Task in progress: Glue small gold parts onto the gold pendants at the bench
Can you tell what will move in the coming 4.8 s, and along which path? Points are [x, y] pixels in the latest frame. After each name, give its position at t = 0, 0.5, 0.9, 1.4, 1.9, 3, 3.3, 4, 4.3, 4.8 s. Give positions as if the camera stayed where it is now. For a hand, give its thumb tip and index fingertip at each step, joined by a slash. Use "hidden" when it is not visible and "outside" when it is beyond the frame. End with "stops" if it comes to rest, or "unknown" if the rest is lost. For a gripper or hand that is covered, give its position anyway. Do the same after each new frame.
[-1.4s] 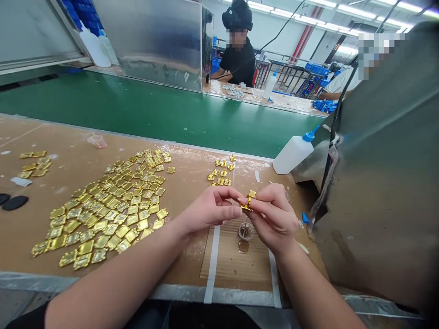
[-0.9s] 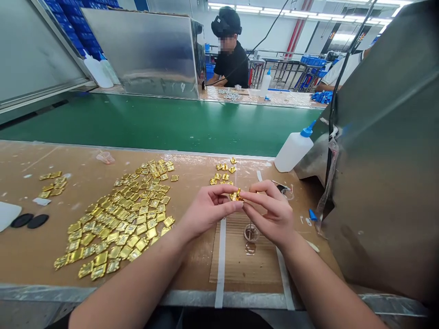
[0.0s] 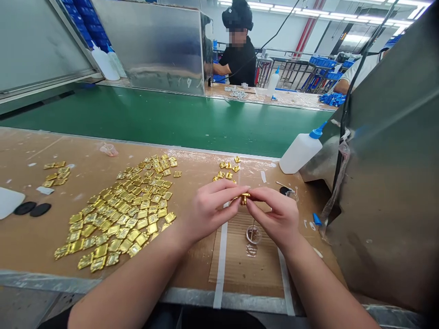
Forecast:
gold pendant with small attached part: [244, 197] [242, 200] [237, 193] [225, 187] [209, 186] stops
gold pendant piece: [237, 194] [237, 194] [237, 194] [237, 194] [237, 194] [237, 194] [237, 194] [249, 205] stops
thin glue applicator stick: [252, 228] [253, 229] [253, 225] hidden hidden hidden hidden [262, 205] [257, 203] [259, 203]
left hand: [239, 201]/[252, 190] [238, 202]/[250, 196] [236, 192]/[241, 188] [222, 189]/[226, 185] [181, 177]/[183, 172] [188, 175]/[186, 178] [244, 190]/[247, 185] [255, 214]/[256, 203] stops
right hand: [249, 201]/[243, 195] [247, 202]/[241, 198] [251, 193]/[244, 192] [260, 185]/[254, 192] [250, 204]/[256, 213] [256, 223]/[271, 231] [255, 230]/[269, 236] [267, 197]/[280, 211] [263, 195]/[275, 209] [262, 196]/[276, 210]

